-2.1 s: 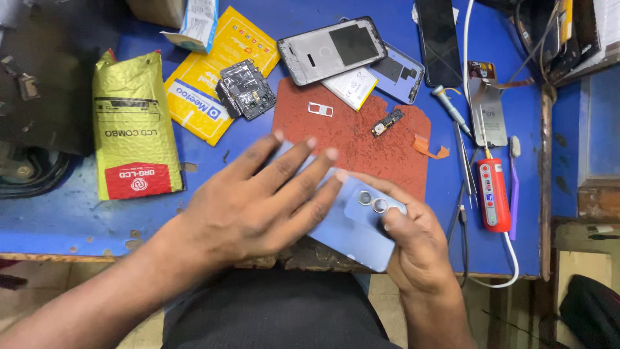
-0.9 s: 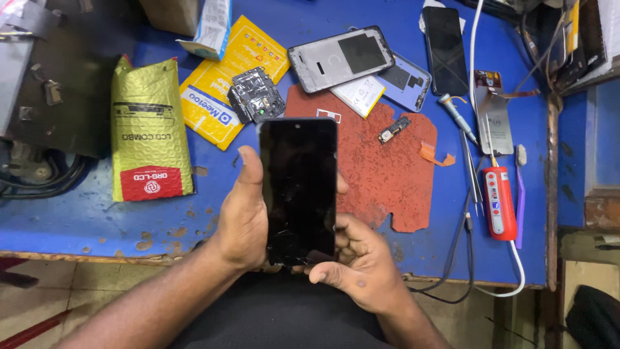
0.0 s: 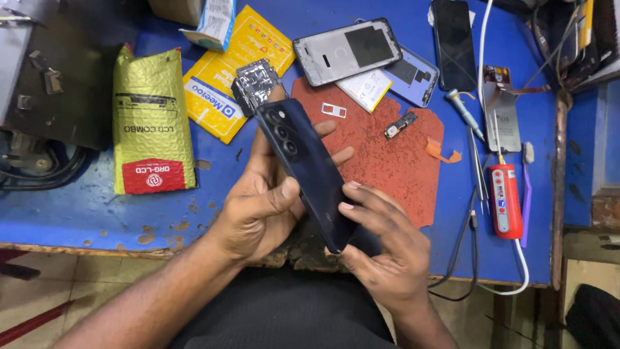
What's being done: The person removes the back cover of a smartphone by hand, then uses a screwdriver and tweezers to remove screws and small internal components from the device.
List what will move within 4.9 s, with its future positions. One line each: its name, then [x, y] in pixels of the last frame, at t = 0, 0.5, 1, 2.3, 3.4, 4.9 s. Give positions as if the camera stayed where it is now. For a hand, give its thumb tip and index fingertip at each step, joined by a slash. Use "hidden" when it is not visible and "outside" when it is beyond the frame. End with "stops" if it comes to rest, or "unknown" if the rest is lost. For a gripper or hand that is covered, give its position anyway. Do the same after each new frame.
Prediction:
smartphone body: [308, 176] [302, 175] [303, 167] [299, 169] [296, 172] [297, 191]
dark blue phone back cover: [310, 175] [303, 174] [307, 163] [303, 165] [301, 166] [327, 161]
left hand: [294, 186]/[281, 94] [293, 185]/[274, 100] [326, 209]/[255, 108] [333, 203]/[256, 112] [321, 202]/[252, 111] [317, 209]/[264, 115]
right hand: [328, 245]/[345, 204] [347, 233]/[354, 220] [345, 215]/[348, 206] [340, 216]/[364, 216] [344, 222]/[364, 194] [357, 162]/[359, 154]

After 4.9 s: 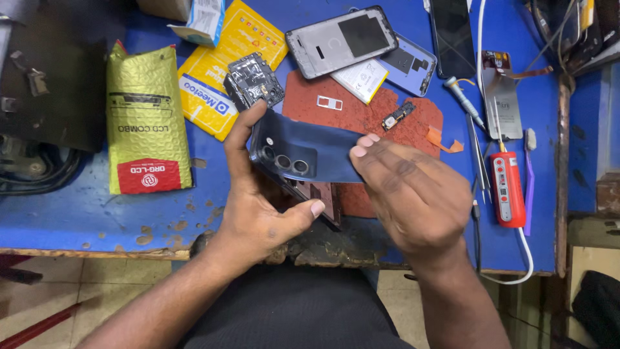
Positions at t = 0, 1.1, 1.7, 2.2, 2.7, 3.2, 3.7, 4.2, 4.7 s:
smartphone body: [295, 184] [320, 191] [302, 186] [289, 184] [293, 201] [290, 209] [290, 214] stops
dark blue phone back cover: [325, 153] [418, 140] [539, 50] [420, 165] [382, 182] stops
red electric screwdriver tool: [512, 185] [512, 185] [512, 185] [512, 185] [511, 187] [522, 181] [404, 194] [405, 195] [419, 195]
left hand: [317, 203]/[259, 108] [336, 237]/[314, 137] [322, 232]/[282, 128] [276, 196]/[262, 98] [247, 156]/[307, 124] [244, 159]/[315, 137] [253, 159]/[320, 151] [250, 159]/[315, 148] [247, 156]/[315, 144]
right hand: [356, 153]/[358, 144] [497, 84]/[470, 82] [534, 78]/[560, 63] [448, 175]/[448, 148] [498, 169]/[533, 151] [500, 181]/[522, 154] [391, 195]/[401, 167] [391, 195]/[404, 170] [406, 195]/[415, 167]

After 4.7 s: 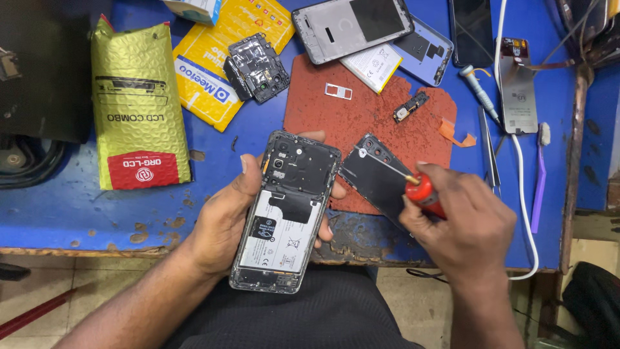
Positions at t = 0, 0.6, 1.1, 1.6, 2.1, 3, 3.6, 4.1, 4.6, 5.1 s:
smartphone body: [285, 212] [286, 216] [285, 218] [271, 179] [303, 183] [295, 178] stops
red electric screwdriver tool: [426, 196] [422, 198] [435, 197] [410, 256] [434, 229] [411, 240] [411, 241] [401, 240] [401, 239] [389, 240]
left hand: [243, 151]/[317, 137] [249, 154]/[320, 146] [292, 195]/[326, 156] [295, 185]/[292, 146] [321, 194]/[338, 155] [290, 218]/[299, 147] [290, 219]/[298, 146] [292, 218]/[300, 149] stops
right hand: [410, 193]/[421, 164] [406, 198]/[421, 169] [417, 197]/[432, 169] [393, 265]/[390, 228] [414, 236]/[424, 198] [402, 252]/[403, 216] [402, 250]/[403, 216] [395, 253]/[394, 214] [396, 251]/[395, 213] [381, 252]/[381, 212]

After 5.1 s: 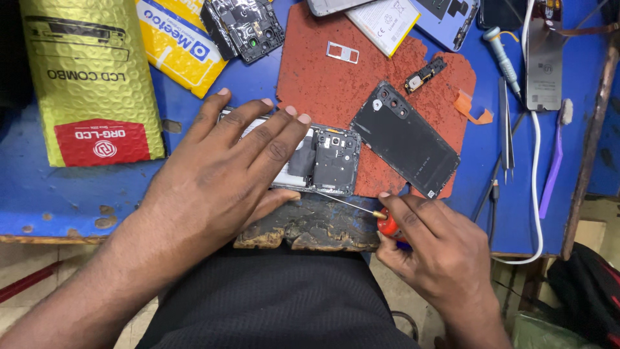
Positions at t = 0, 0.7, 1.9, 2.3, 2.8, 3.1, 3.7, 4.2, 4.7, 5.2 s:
smartphone body: [293, 155] [288, 155] [282, 155] [281, 153] [279, 154] [276, 155] [270, 157] stops
red electric screwdriver tool: [394, 227] [379, 226] [380, 228] [376, 222] [367, 222] [357, 225] [341, 224] [333, 225] [323, 225] [324, 240]
left hand: [293, 199]/[300, 118] [292, 199]/[299, 121] [254, 198]/[254, 112] [259, 201]/[253, 110] [259, 200]/[250, 109] [251, 201]/[247, 112] [239, 199]/[240, 106] [239, 199]/[241, 109] [236, 201]/[240, 111] [228, 220]/[231, 140]
right hand: [382, 237]/[386, 196] [374, 235]/[373, 193] [374, 231]/[377, 197] [371, 221]/[369, 191] [361, 223]/[360, 190] [352, 227]/[350, 194] [345, 224]/[333, 192] [337, 225]/[325, 192] [329, 226]/[313, 192] [328, 240]/[314, 206]

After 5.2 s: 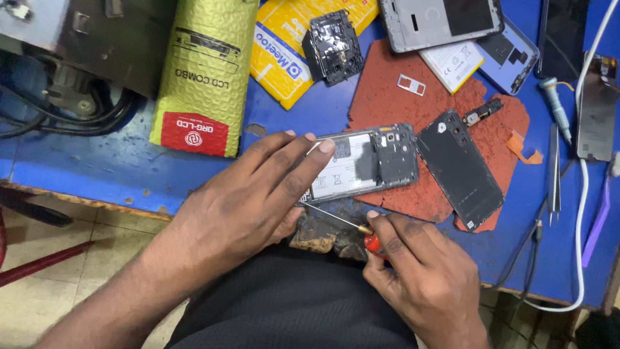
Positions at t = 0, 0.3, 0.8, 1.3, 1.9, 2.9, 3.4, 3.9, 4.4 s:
smartphone body: [351, 165] [360, 156] [368, 150] [365, 150] [361, 148] [362, 151] [363, 155] [383, 173] [376, 172]
red electric screwdriver tool: [379, 246] [393, 264] [406, 270] [399, 263] [392, 257] [386, 253] [388, 258] [453, 283] [481, 280]
left hand: [298, 214]/[326, 143] [318, 224]/[334, 166] [345, 225]/[353, 190] [341, 226]/[353, 194] [335, 222]/[341, 194] [333, 223]/[342, 191] [334, 230]/[351, 204] [329, 230]/[399, 193] [362, 220]/[423, 162]
right hand: [379, 248]/[375, 213] [393, 268]/[391, 231] [399, 275]/[407, 239] [392, 270]/[400, 232] [389, 257]/[393, 225] [383, 255]/[384, 220] [385, 262]/[388, 224] [439, 282]/[451, 249] [459, 279]/[484, 247]

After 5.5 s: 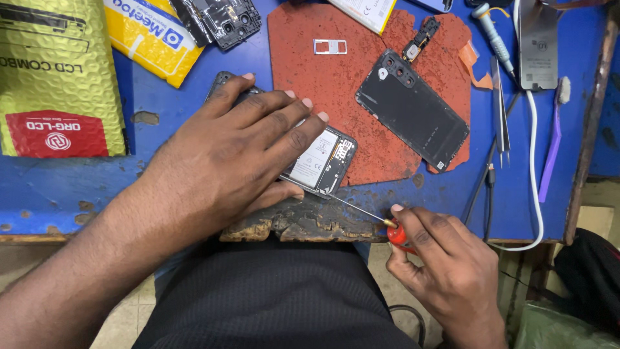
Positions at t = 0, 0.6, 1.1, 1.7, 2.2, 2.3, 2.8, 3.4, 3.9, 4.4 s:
red electric screwdriver tool: [403, 238] [396, 241] [388, 241] [379, 237] [367, 233] [365, 232] [357, 228] [355, 228] [363, 232] [380, 234]
right hand: [397, 241]/[400, 206] [389, 244]/[393, 210] [383, 245]/[389, 210] [373, 244]/[378, 203] [359, 244]/[365, 200] [359, 242]/[362, 198] [352, 236]/[356, 193] [351, 237]/[354, 194] [357, 241]/[360, 197] [375, 242]/[381, 201]

